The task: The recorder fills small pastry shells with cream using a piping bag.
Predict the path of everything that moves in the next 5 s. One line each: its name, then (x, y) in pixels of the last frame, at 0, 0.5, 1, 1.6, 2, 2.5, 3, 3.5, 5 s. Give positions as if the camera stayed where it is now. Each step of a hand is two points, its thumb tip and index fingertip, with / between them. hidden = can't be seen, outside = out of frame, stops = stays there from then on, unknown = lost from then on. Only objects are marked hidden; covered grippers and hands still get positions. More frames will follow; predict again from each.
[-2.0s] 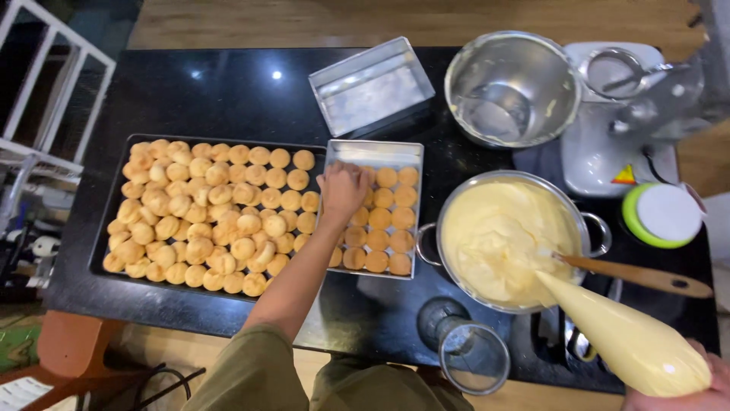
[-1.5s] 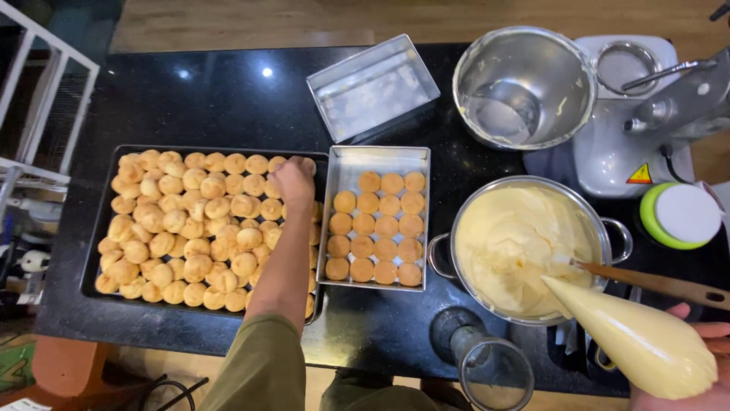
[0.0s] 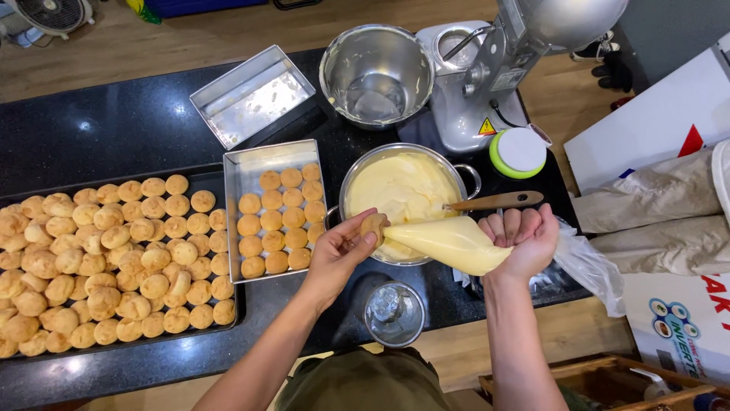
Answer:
cream-filled piping bag: (456, 243) (456, 243) (452, 243) (452, 246) (451, 246) (449, 250) (453, 249) (491, 251) (488, 259)
small golden pastry shell: (373, 227) (376, 229) (376, 228) (373, 230) (370, 235) (372, 237) (375, 240) (368, 232) (371, 245)
left hand: (373, 236)/(376, 211) (374, 237)/(377, 212) (373, 236)/(378, 214) (372, 241)/(374, 215) (372, 244)/(373, 223) (374, 243)/(376, 223) (376, 246)/(378, 225) (371, 246)/(373, 220) (380, 257)/(375, 229)
right hand: (549, 206)/(527, 242) (549, 212)/(525, 244) (542, 207)/(521, 244) (538, 211)/(520, 244) (526, 222)/(517, 243) (530, 218)/(517, 248) (535, 216)/(521, 247) (568, 242)/(562, 265) (577, 246)/(562, 269)

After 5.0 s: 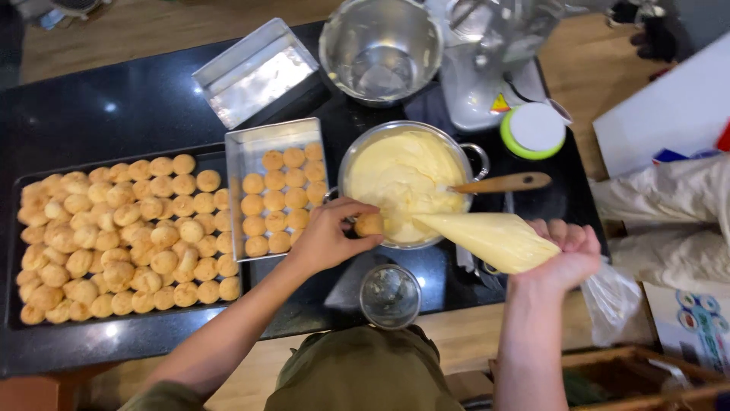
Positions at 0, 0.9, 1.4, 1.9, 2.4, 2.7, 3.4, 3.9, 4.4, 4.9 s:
cream-filled piping bag: (493, 240) (495, 225) (392, 184) (452, 187) (457, 187) (461, 199) (520, 218) (501, 251) (513, 224) (490, 213)
small golden pastry shell: (368, 224) (286, 179) (255, 162) stops
small golden pastry shell: (184, 164) (184, 164) (184, 164) (184, 164) (184, 164) (184, 164) (202, 169) (210, 159) (316, 163) (388, 193)
left hand: (377, 236)/(374, 207) (268, 159)/(263, 147) (399, 126)/(421, 112) (475, 177)/(483, 168) (448, 223)/(434, 163) (451, 228)/(471, 177) (204, 173)/(195, 168) (210, 163)/(202, 160) (307, 170)/(309, 162) (372, 201)/(381, 174)
right hand: (589, 228)/(571, 251) (600, 198)/(571, 228) (396, 168)/(391, 157) (414, 169)/(420, 150) (508, 155)/(470, 142) (471, 178)/(444, 162) (623, 222)/(567, 197) (610, 270)/(551, 271) (604, 240)/(560, 242) (594, 207)/(546, 224)

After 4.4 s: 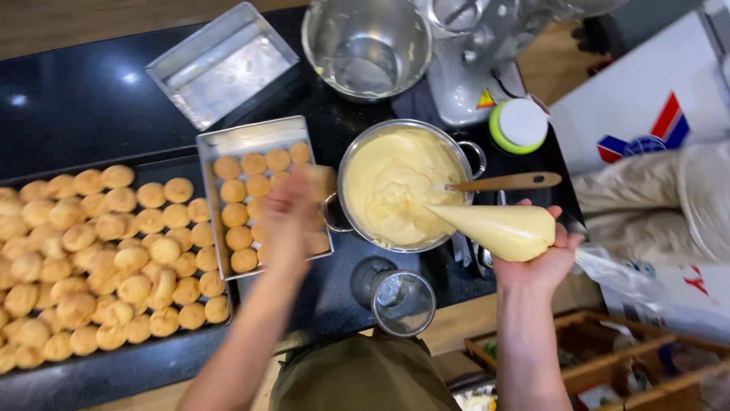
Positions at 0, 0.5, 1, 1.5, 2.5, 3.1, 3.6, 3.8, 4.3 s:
cream-filled piping bag: (508, 229) (495, 224) (495, 228) (488, 227) (485, 223) (510, 230) (533, 237) (534, 246) (538, 260)
small golden pastry shell: (319, 183) (418, 219) (416, 231) (409, 230) (404, 228) (400, 233) (325, 184) (274, 153) (287, 144)
left hand: (302, 187)/(303, 178) (390, 223)/(394, 194) (407, 245)/(398, 206) (404, 244)/(395, 206) (402, 244)/(391, 207) (393, 234)/(394, 213) (326, 187)/(323, 171) (288, 149)/(272, 150) (293, 150)/(275, 138)
right hand: (587, 241)/(556, 247) (587, 215)/(552, 235) (595, 207)/(553, 229) (589, 202)/(549, 226) (582, 203)/(545, 223) (609, 223)/(573, 236) (633, 243)/(595, 244) (635, 254)/(601, 249) (639, 267)/(595, 280)

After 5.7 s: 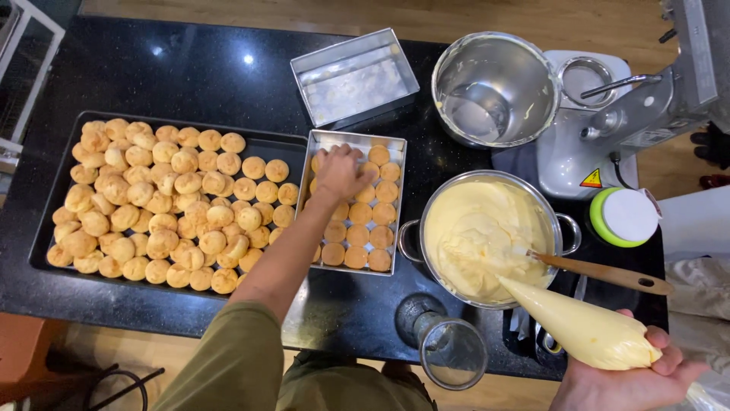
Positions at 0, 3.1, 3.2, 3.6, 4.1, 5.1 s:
cream-filled piping bag: (587, 330) hidden hidden hidden hidden (536, 271)
small golden pastry shell: (236, 248) hidden hidden hidden (227, 234) (449, 246)
left hand: (371, 172)/(358, 160) (232, 233)/(227, 221) (242, 247)/(236, 228) (254, 247)/(233, 229) (246, 235)/(242, 228) (439, 260)/(441, 222)

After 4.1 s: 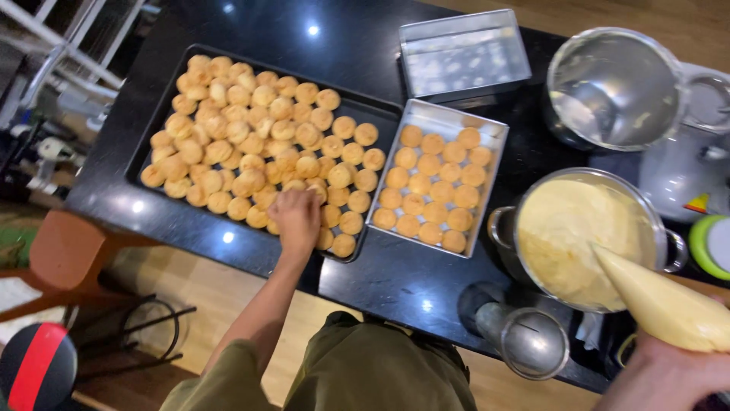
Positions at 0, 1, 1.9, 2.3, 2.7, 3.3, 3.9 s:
cream-filled piping bag: hidden (628, 290) (625, 289) (624, 293) (619, 294) (607, 301) (621, 318)
small golden pastry shell: (310, 196) (543, 239) (538, 246) (537, 247) (538, 250) (522, 254) (521, 264)
left hand: (323, 202)/(321, 195) (538, 257)/(542, 221) (543, 266)/(541, 227) (542, 267)/(540, 229) (542, 268)/(539, 231) (524, 269)/(521, 240) (519, 267)/(523, 249)

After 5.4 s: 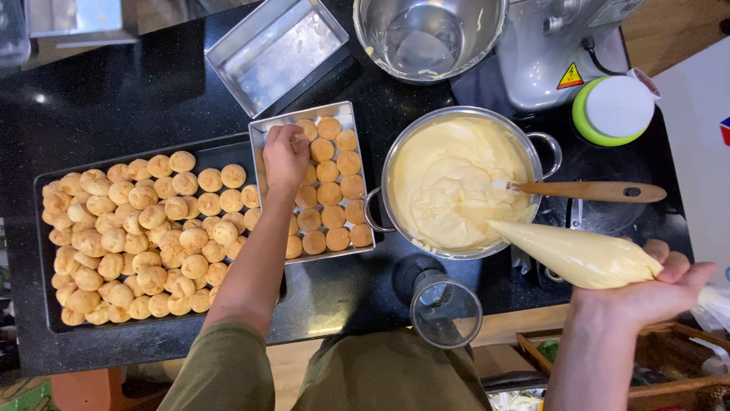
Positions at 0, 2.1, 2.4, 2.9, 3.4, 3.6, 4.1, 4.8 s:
cream-filled piping bag: (587, 257) (591, 207) (560, 229) (575, 252) (589, 264) (589, 265) (594, 267) (589, 256)
small golden pastry shell: (305, 131) (305, 105) (305, 105) (305, 105) hidden hidden hidden hidden
small golden pastry shell: hidden (217, 293) (330, 254) (474, 262) (490, 262) (492, 263) stops
left hand: (305, 142)/(299, 131) (224, 286)/(212, 282) (314, 260)/(312, 238) (454, 269)/(458, 230) (489, 277)/(481, 235) (492, 278)/(484, 236) stops
right hand: (716, 275)/(665, 289) (668, 201)/(651, 188) (632, 224)/(614, 218) (711, 239)/(668, 266) outside/(688, 267) outside/(689, 269) outside/(693, 272) (721, 240)/(682, 266)

